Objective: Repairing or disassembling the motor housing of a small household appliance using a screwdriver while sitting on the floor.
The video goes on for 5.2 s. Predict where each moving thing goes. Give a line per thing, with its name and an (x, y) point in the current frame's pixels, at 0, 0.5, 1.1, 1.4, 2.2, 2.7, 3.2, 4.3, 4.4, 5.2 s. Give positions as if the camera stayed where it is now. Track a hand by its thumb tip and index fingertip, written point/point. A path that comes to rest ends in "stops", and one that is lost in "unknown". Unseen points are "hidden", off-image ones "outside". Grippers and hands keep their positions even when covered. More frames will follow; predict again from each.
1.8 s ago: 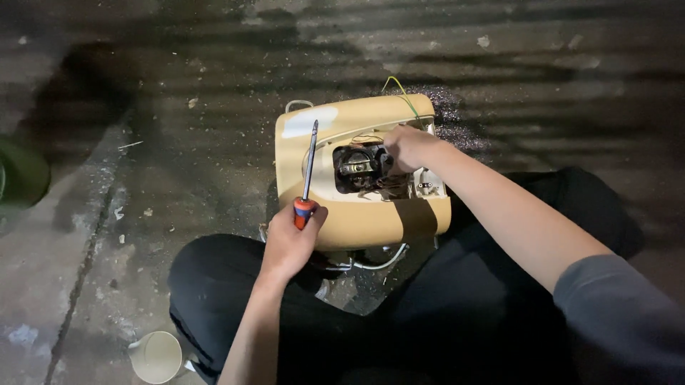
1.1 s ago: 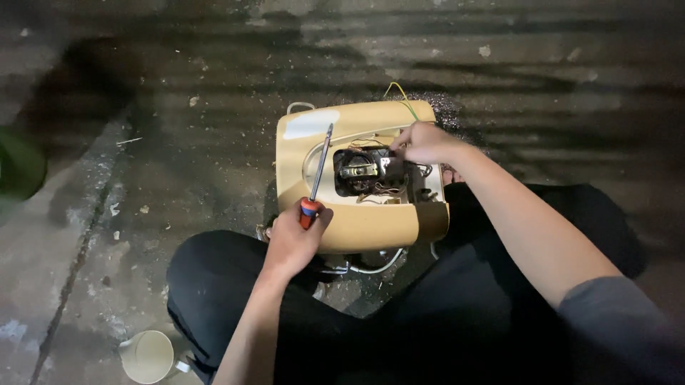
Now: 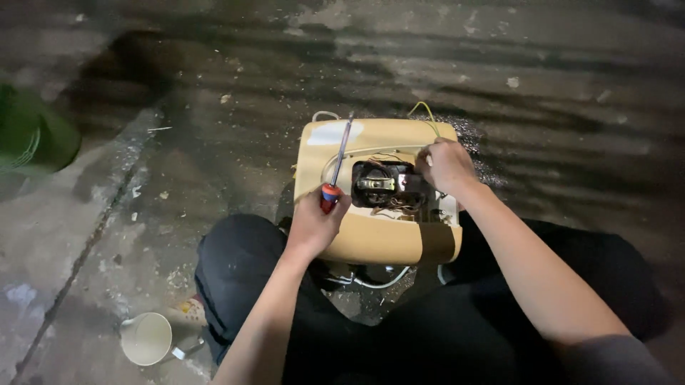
screwdriver with orange and blue handle: (337, 171) (321, 158) (317, 155) (319, 154) (379, 144) (395, 157) (395, 156) (383, 143) (384, 145) (406, 148)
beige appliance housing with exposed motor: (377, 192) (375, 184) (371, 182) (370, 185) (379, 188) (383, 186) (384, 187) (393, 189) (390, 188) (387, 188)
left hand: (346, 196)/(339, 208) (329, 193)/(327, 200) (326, 189)/(323, 194) (326, 188)/(324, 194) (371, 166)/(367, 168) (381, 176)/(375, 173) (380, 177)/(372, 176) (373, 167)/(367, 172) (372, 168)/(365, 173) (383, 168)/(379, 158)
right hand: (421, 162)/(420, 160) (383, 152)/(381, 154) (378, 158)/(380, 162) (387, 162)/(394, 165) (408, 191)/(410, 166) (411, 188)/(411, 161) (416, 189)/(412, 162) (458, 164)/(441, 150) (466, 170)/(447, 157) (416, 166)/(415, 160)

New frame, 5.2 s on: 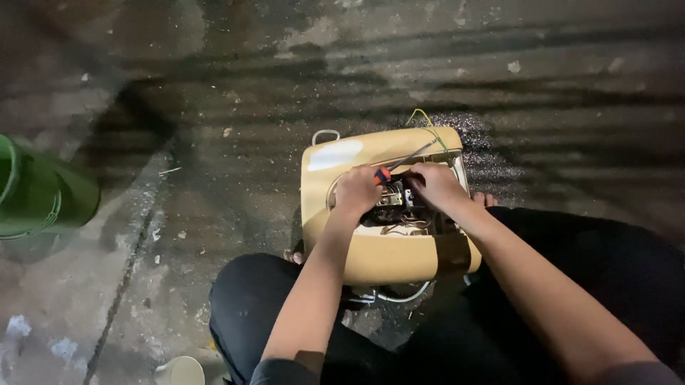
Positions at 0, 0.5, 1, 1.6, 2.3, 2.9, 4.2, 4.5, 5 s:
screwdriver with orange and blue handle: (400, 164) (396, 156) (396, 153) (395, 155) (382, 153) (370, 189) (371, 165) (366, 166) (356, 167)
beige appliance housing with exposed motor: (387, 207) (383, 204) (382, 200) (381, 198) (382, 199) (382, 207) (376, 205) (372, 204) (366, 204)
left hand: (380, 187)/(375, 178) (382, 184)/(373, 182) (381, 182)/(372, 181) (378, 178)/(370, 175) (375, 175)/(365, 173) (369, 216)/(355, 224) (364, 194)/(351, 204) (360, 192)/(349, 202) (355, 195)/(342, 201)
right hand: (413, 181)/(411, 175) (408, 173)/(416, 177) (407, 172)/(414, 174) (404, 170)/(405, 168) (438, 152)/(424, 150) (457, 189)/(464, 181) (433, 212)/(431, 205) (433, 205)/(432, 201) (435, 196)/(436, 191)

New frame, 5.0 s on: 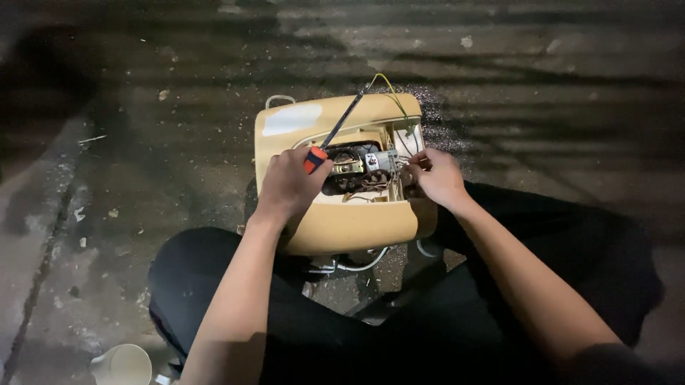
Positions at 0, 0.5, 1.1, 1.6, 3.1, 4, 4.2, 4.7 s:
screwdriver with orange and blue handle: (332, 134) (338, 134) (334, 133) (335, 133) (384, 177) (395, 177) (386, 183) (384, 176)
left hand: (331, 164)/(317, 171) (331, 166)/(318, 175) (330, 162)/(317, 172) (328, 161)/(316, 172) (368, 188)/(370, 185) (377, 180)/(372, 190) (373, 183)/(370, 190) (361, 194)/(357, 194)
right hand: (410, 169)/(411, 164) (405, 174)/(410, 154) (407, 170)/(412, 154) (415, 172)/(415, 155) (397, 176)/(398, 168) stops

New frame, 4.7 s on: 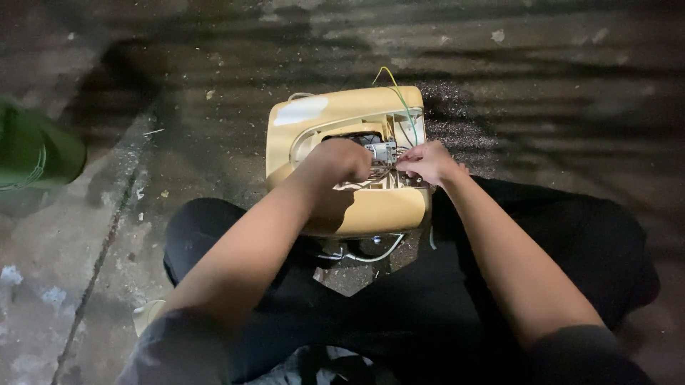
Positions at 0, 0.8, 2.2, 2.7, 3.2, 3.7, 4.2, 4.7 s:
screwdriver with orange and blue handle: (376, 166) (385, 129) hidden hidden hidden hidden hidden hidden
left hand: (354, 181)/(351, 182) (387, 149)/(391, 141) (432, 130)/(422, 105) (419, 117)/(408, 110) (418, 126)/(405, 114) (416, 125)/(407, 111) (412, 133)/(410, 111) (413, 134)/(406, 123)
right hand: (399, 169)/(400, 162) (397, 166)/(402, 165) (404, 150)/(412, 144) (414, 151)/(404, 138) (397, 156)/(405, 136) (391, 159)/(395, 140) stops

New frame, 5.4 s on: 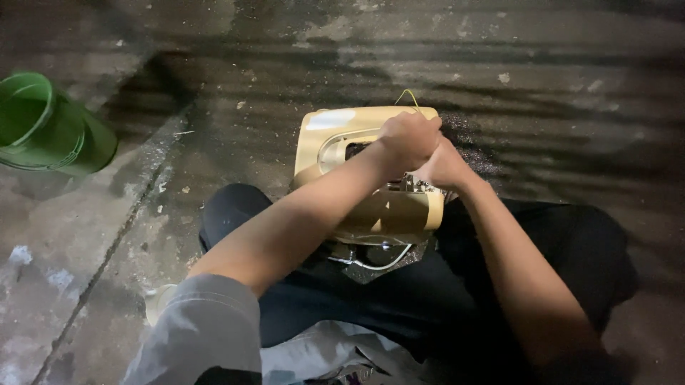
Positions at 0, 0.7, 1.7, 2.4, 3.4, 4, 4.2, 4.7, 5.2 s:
screwdriver with orange and blue handle: hidden hidden (383, 165) (275, 211) (287, 202) (283, 195) (288, 197) (355, 146) (375, 148)
left hand: (435, 141)/(426, 133) (439, 136)/(431, 127) (368, 160)/(366, 164) (252, 234)/(262, 213) (266, 222)/(286, 206) (258, 211)/(282, 198) (265, 219)/(287, 201) (340, 155)/(349, 152) (356, 149)/(356, 156)
right hand: (415, 159)/(425, 158) (400, 176)/(407, 156) (502, 377)/(506, 375) (481, 361)/(484, 370) (404, 132)/(402, 129) (401, 154)/(396, 150) (400, 156)/(395, 152) (400, 157)/(399, 154) (395, 154)/(395, 152)

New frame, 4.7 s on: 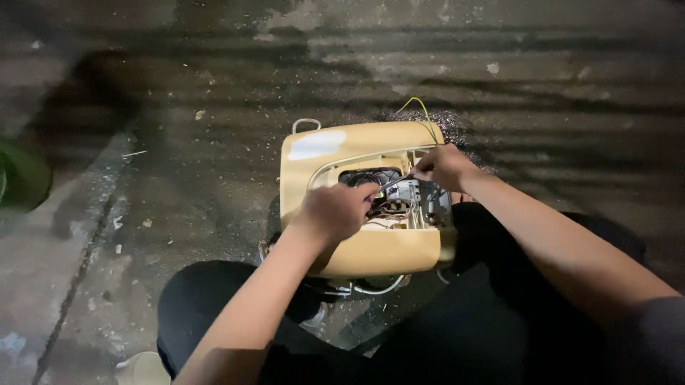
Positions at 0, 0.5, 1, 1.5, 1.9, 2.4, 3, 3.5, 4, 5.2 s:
screwdriver with orange and blue handle: (382, 187) (396, 178) (401, 179) (409, 177) (376, 160) (404, 143) (426, 158) hidden hidden hidden
left hand: (367, 200)/(373, 192) (376, 182)/(373, 187) (383, 178)/(377, 183) (387, 179)/(382, 182) (390, 171)/(391, 168) (407, 149)/(404, 150) (433, 129)/(436, 135) (436, 118)/(422, 118) (460, 112)/(433, 90) (442, 111)/(429, 95)
right hand: (416, 178)/(414, 173) (413, 177)/(412, 174) (410, 177)/(409, 174) (409, 175)/(409, 174) (412, 171)/(413, 176) (410, 171)/(413, 175) (412, 179)/(414, 177) (412, 167)/(420, 157) (421, 165)/(417, 152) (413, 161)/(409, 145)

